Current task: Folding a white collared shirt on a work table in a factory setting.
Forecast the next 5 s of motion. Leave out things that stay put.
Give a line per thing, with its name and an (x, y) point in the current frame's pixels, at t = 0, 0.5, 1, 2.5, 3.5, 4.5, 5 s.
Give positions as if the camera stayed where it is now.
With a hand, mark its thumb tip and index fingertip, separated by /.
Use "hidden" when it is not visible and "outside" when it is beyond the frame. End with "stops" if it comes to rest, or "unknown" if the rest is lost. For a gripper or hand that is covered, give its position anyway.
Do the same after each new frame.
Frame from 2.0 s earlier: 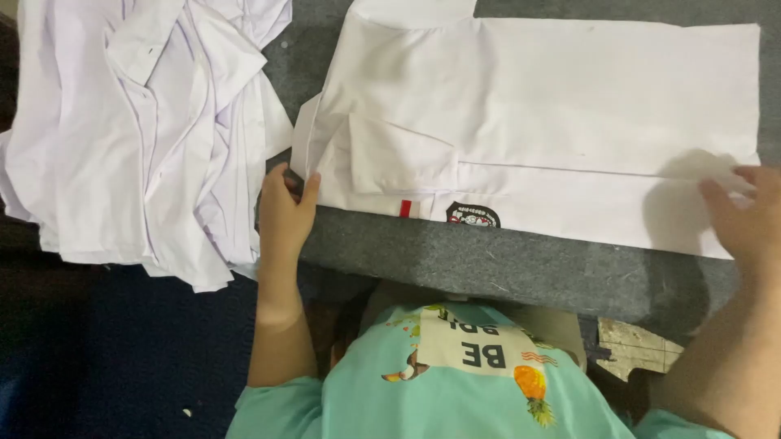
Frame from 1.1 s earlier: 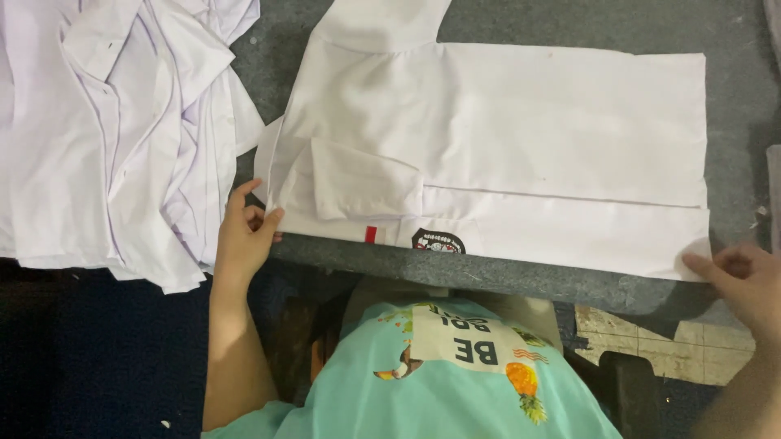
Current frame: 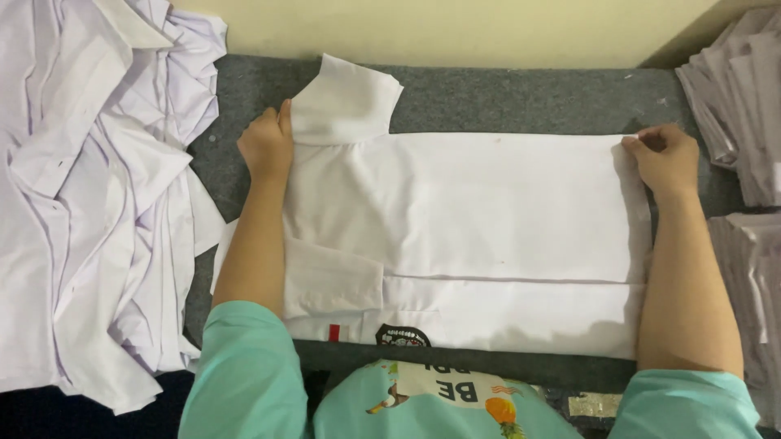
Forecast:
white collared shirt with badge: (445, 246) (452, 249) (445, 268) (450, 266) stops
left hand: (287, 104)/(276, 131) (304, 96)/(298, 110) (246, 222)/(253, 219) (258, 182)/(244, 154) (257, 200)/(252, 185) (248, 208)/(266, 189) (258, 213)/(271, 189)
right hand: (630, 141)/(635, 142) (628, 143)/(631, 144) (671, 254)/(675, 253) (630, 205)/(644, 191) (638, 220)/(653, 201) (646, 218)/(651, 201) (654, 215)/(659, 203)

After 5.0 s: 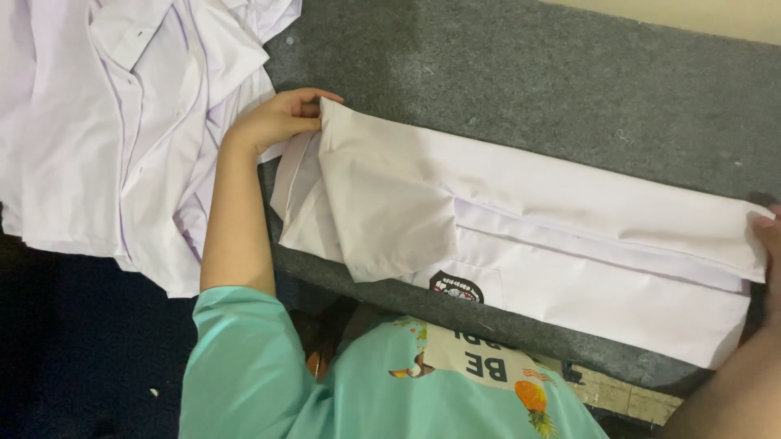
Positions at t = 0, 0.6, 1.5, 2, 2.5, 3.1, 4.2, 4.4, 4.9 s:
left hand: (329, 127)/(345, 105) (324, 107)/(343, 105) (321, 92)/(326, 91) (324, 102)/(333, 95) (322, 207)/(353, 206) (344, 266)/(375, 239) (336, 243)/(372, 216) (349, 255)/(375, 222) (356, 206)/(363, 197)
right hand: (758, 220)/(767, 208) (756, 223)/(765, 211) (756, 228)/(765, 213) (752, 229)/(762, 215) (720, 226)/(747, 203) (450, 257)/(452, 222) (452, 260)/(435, 239) (449, 257)/(436, 238) (456, 228)/(451, 214)

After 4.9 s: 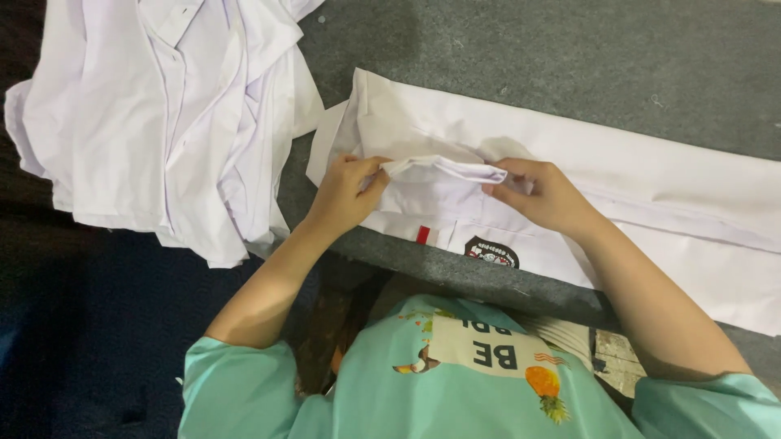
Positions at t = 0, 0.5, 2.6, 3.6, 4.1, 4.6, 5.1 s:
left hand: (388, 174)/(394, 165) (389, 132)/(381, 139) (366, 146)/(356, 160) (356, 73)/(333, 106) (354, 82)/(353, 90) (357, 82)/(354, 91) (356, 73)/(340, 107)
right hand: (487, 193)/(482, 180) (488, 157)/(489, 159) unknown

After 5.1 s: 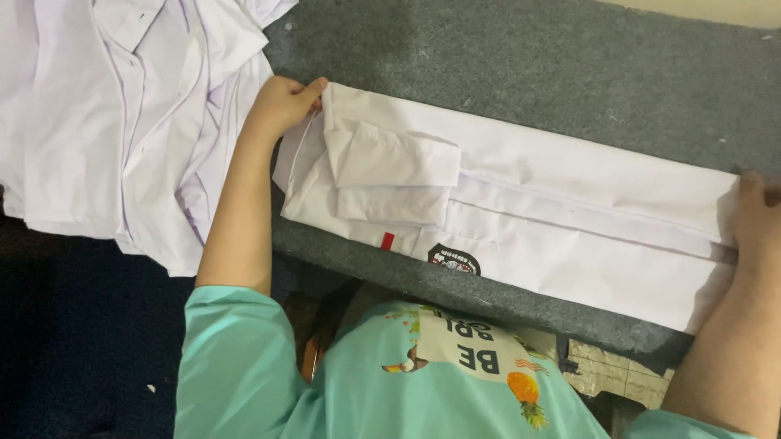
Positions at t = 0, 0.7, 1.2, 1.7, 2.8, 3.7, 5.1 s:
left hand: (326, 81)/(309, 114) (321, 96)/(327, 92) (321, 86)/(328, 82) (316, 82)/(327, 79) (398, 129)/(389, 96) (443, 186)/(437, 141) (388, 169)/(398, 162)
right hand: (755, 177)/(750, 193) (749, 179)/(747, 193) (751, 179)/(751, 192) (715, 229)/(736, 213) (676, 169)/(726, 153) (536, 143)/(536, 128) (579, 183)/(584, 183)

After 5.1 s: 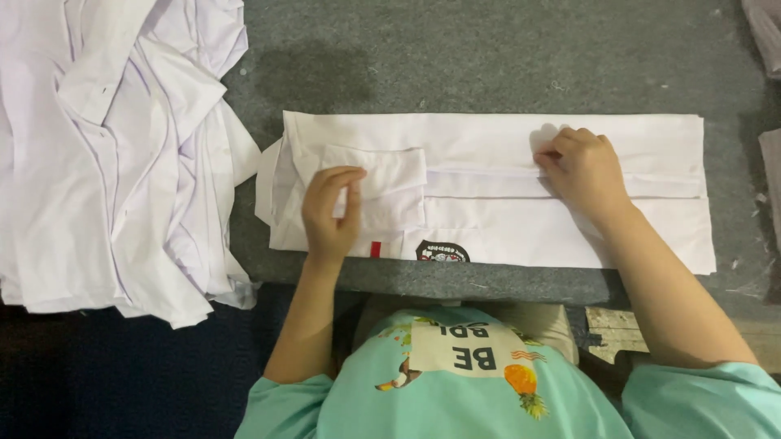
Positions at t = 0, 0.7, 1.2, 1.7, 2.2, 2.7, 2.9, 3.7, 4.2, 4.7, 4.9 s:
white collared shirt with badge: (486, 190) (483, 192) (478, 185) (498, 153) (489, 155) (453, 182) (431, 195) (418, 181) (428, 195) stops
left hand: (355, 183)/(363, 175) (283, 217)/(256, 210) (281, 175)/(252, 137) (345, 44)/outside (526, 291)/(581, 281) (464, 313)/(481, 310) (384, 329)/(402, 336) (378, 296)/(372, 299) (375, 317)/(364, 334) (355, 210)/(349, 201) (358, 134)/(335, 122)
right hand: (543, 159)/(548, 158) (678, 137)/(697, 114) (681, 152)/(692, 148) (691, 226)/(701, 227) (678, 209)/(682, 198) (598, 324)/(591, 314) (534, 361)/(526, 358) (507, 262)/(515, 245) (511, 289)/(520, 253) (451, 302)/(443, 264) (458, 221)/(450, 195)

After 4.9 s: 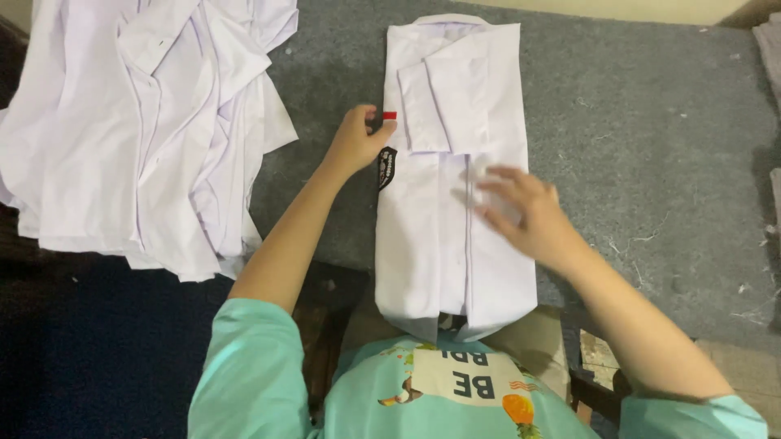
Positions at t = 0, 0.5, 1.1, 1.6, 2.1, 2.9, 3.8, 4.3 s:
white collared shirt with badge: (454, 180) (451, 182) (478, 152) (486, 146) (481, 163) stops
left hand: (395, 124)/(373, 111) (403, 37)/(394, 47) outside (457, 207)/(433, 203) (454, 248)/(446, 247) (471, 147)/(459, 145) (425, 292)/(446, 269) (375, 269)/(409, 274)
right hand: (484, 213)/(478, 188) (504, 34)/(510, 45) outside (492, 190)/(515, 203) (478, 242)/(487, 245) (485, 161)/(508, 164) (476, 306)/(469, 262) (535, 317)/(500, 285)

